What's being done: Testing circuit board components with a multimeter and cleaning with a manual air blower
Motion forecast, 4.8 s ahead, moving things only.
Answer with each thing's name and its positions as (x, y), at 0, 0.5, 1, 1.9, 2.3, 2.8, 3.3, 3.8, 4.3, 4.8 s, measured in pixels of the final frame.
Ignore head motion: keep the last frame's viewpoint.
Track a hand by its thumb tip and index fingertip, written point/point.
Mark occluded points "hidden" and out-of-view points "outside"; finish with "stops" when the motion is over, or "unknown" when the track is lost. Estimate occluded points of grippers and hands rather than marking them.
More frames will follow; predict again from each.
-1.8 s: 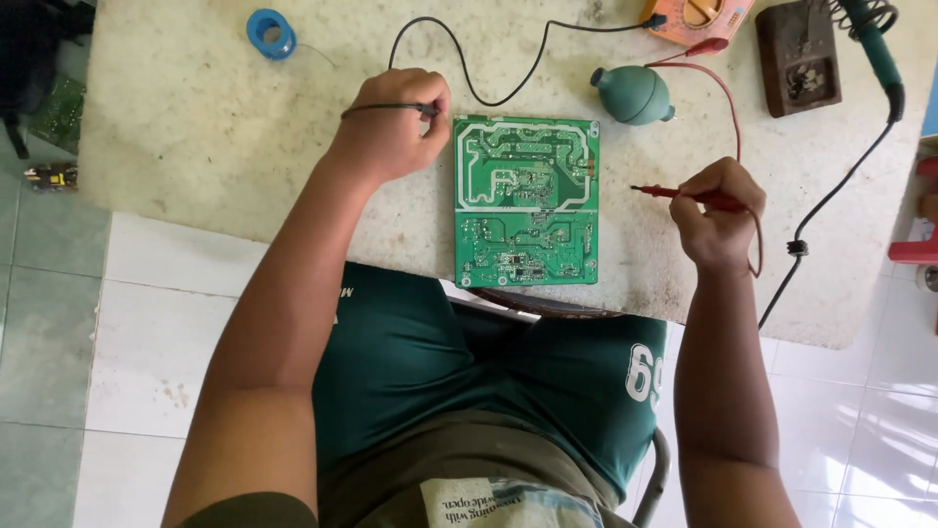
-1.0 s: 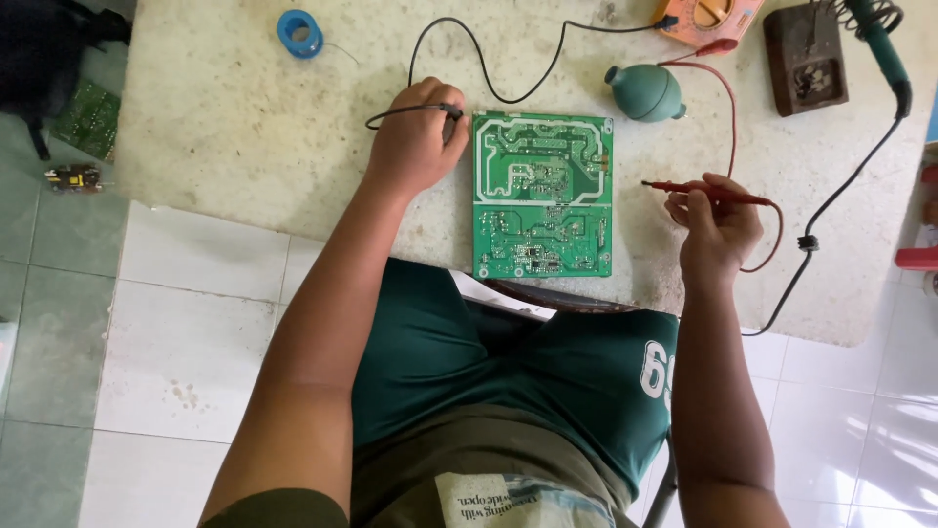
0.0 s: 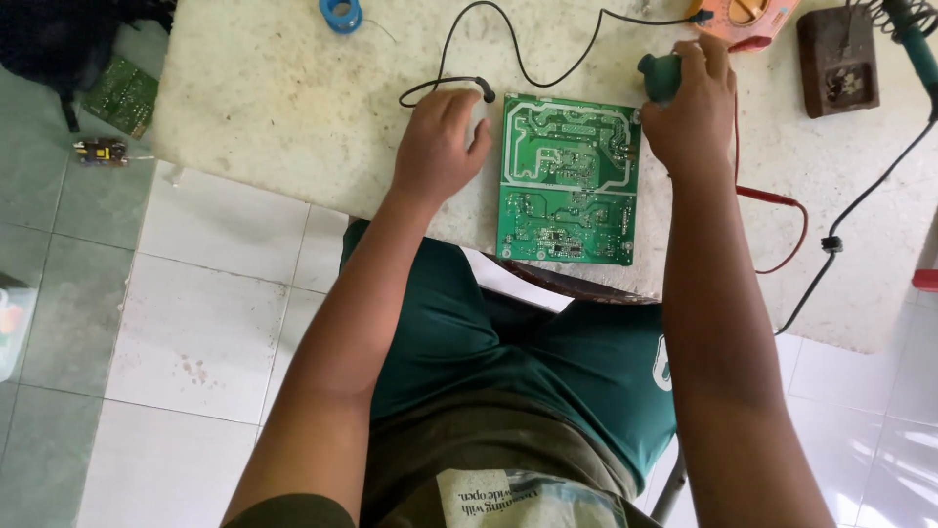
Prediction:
green rubber air blower: (668, 78) (708, 159) (709, 219) (665, 207) (672, 176) (657, 91) (681, 122) (650, 203) (558, 171) (663, 99)
left hand: (483, 118)/(480, 99) (531, 209)/(501, 166) (522, 171)/(528, 138) (554, 347)/(544, 349) (548, 331)/(546, 334) (559, 344)/(565, 310) (557, 356)/(556, 320) (560, 333)/(562, 304) (561, 329)/(555, 307) (557, 326)/(552, 305)
right hand: (660, 109)/(678, 50) (711, 180)/(724, 126) (748, 239)/(747, 196) (746, 203)/(667, 187) (760, 163)/(675, 149) (740, 76)/(666, 64) (767, 117)/(680, 102) (745, 168)/(644, 180) (642, 128)/(555, 143) (760, 67)/(690, 50)

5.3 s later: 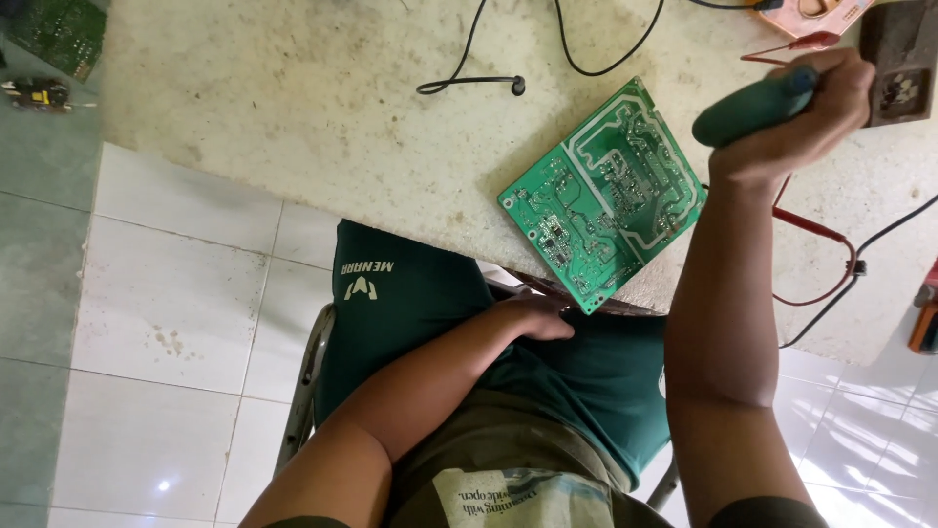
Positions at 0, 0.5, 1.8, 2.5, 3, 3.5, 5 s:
green and brown circuit board: (607, 195) (607, 195) (607, 195) (607, 195) (610, 196) (687, 254) (620, 178)
green rubber air blower: (752, 110) (682, 276) (603, 193) (759, 77) (766, 95) stops
left hand: (571, 332)/(570, 302) (573, 335)/(573, 301) (574, 336)/(570, 306) (573, 335)/(571, 311) (575, 335)/(568, 312) (574, 335)/(567, 310) (564, 279)/(551, 262)
right hand: (871, 87)/(792, 84) (791, 253)/(687, 256) (709, 161)/(600, 163) (713, 69)/(762, 61) (653, 114)/(655, 107) (883, 281)/(839, 281) (681, 268)/(671, 260)

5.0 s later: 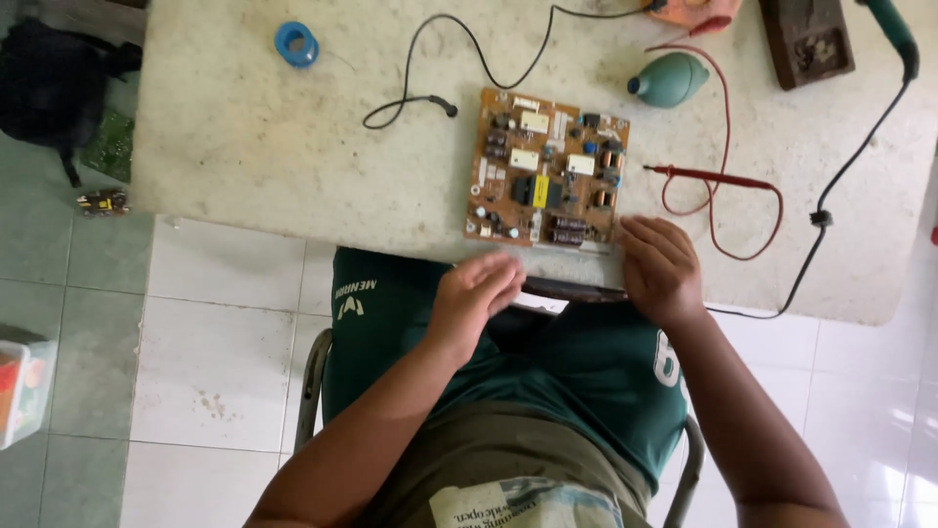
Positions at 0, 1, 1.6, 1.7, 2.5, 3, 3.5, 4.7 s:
red multimeter probe: (709, 176) (732, 192) (716, 222) (720, 225) (654, 224) (641, 235) (636, 234) (627, 241)
black multimeter probe: (432, 100) (422, 110) (421, 139) (421, 143) (516, 168) (522, 173) (525, 179) (529, 187)
left hand: (515, 266)/(510, 258) (437, 104)/(443, 95) (443, 125)/(436, 119) (445, 129)/(436, 125) (547, 164)/(547, 158) (548, 173)/(554, 166) (553, 180)/(556, 172) (555, 185)/(558, 175)
right hand: (628, 243)/(617, 237) (726, 185)/(721, 185) (691, 214)/(704, 213) (695, 221)/(705, 216) (628, 213)/(641, 220) (624, 231)/(628, 238) (623, 233)/(622, 241) (615, 234)/(611, 240)

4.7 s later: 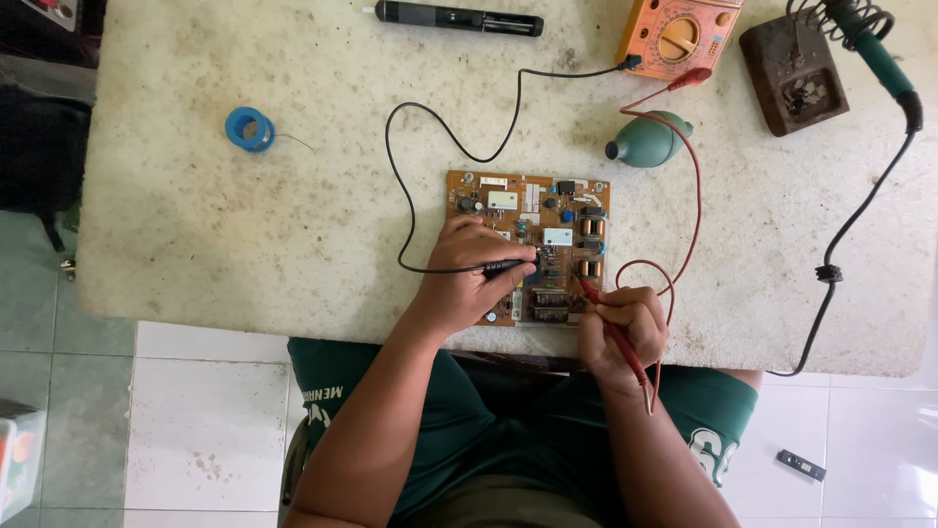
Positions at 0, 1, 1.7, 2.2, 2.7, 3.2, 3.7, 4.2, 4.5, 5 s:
black multimeter probe: (506, 265) (509, 267) (508, 267) (509, 268) (508, 268) (460, 238) (411, 232) (416, 232) stops
left hand: (532, 267)/(534, 257) (533, 265)/(538, 256) (533, 266)/(538, 257) (533, 265)/(535, 258) (532, 265)/(535, 257) (494, 236)/(491, 232) (433, 240)/(430, 240) (441, 248)/(440, 249) (445, 245)/(445, 248) (449, 246)/(449, 249)

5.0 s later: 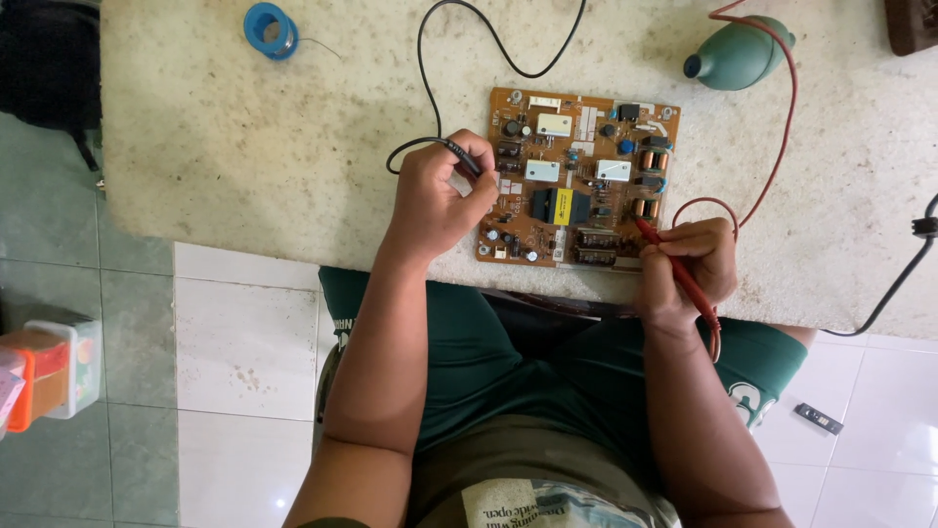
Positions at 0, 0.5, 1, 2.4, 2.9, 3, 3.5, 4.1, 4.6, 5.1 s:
red multimeter probe: (676, 268) (677, 271) (684, 285) (700, 282) stops
black multimeter probe: (465, 157) (464, 158) (467, 158) (514, 208) (515, 208) (516, 208) (514, 210) (514, 206) (516, 206) (483, 184)
left hand: (492, 176)/(492, 179) (492, 175)/(494, 179) (495, 175)/(495, 179) (542, 221)/(541, 226) (541, 221)/(546, 225) (542, 220)/(547, 221) (544, 222)/(549, 223) (544, 221)/(551, 222) (543, 219)/(550, 220) (529, 192)/(534, 187)
right hand: (655, 241)/(664, 251) (655, 236)/(662, 246) (656, 254)/(672, 272) (665, 263)/(688, 273) (667, 261)/(689, 272) (666, 264)/(689, 273) (666, 263)/(688, 274) (665, 261)/(688, 269) (664, 256)/(681, 263) (662, 254)/(679, 262)

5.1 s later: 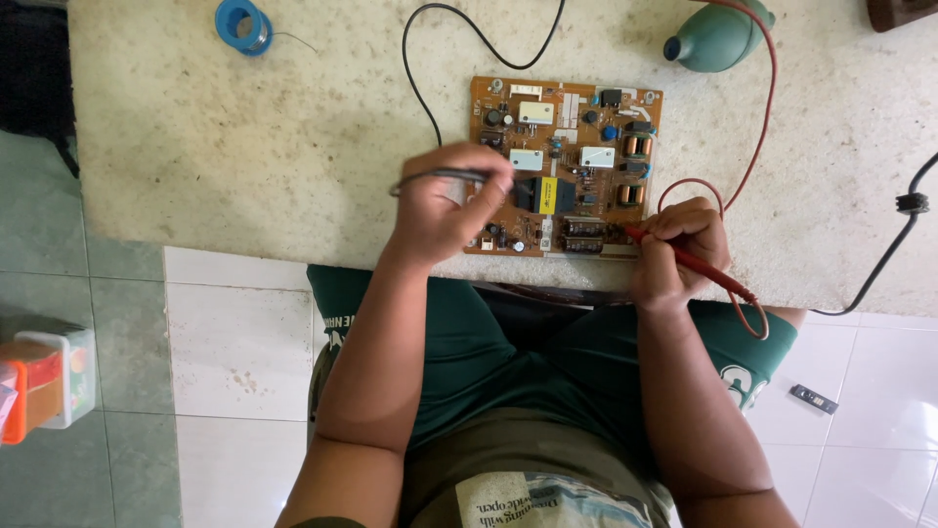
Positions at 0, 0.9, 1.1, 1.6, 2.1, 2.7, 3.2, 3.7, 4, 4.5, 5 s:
red multimeter probe: (687, 261) (673, 244) (664, 244) (655, 241) stops
black multimeter probe: (465, 175) (448, 157) (493, 186) (529, 215) (534, 216) stops
left hand: (512, 180)/(516, 175) (488, 157)/(491, 154) (529, 181)/(533, 184) (569, 214)/(571, 205) (567, 206)/(569, 204) (573, 205)/(572, 202) (572, 206)/(571, 201) (571, 204)/(573, 200) (574, 206)/(574, 201) (574, 205)/(576, 198) (575, 210)/(575, 206)
right hand: (649, 240)/(666, 247) (654, 219)/(666, 229) (635, 214)/(653, 223) (635, 216)/(643, 227) stops

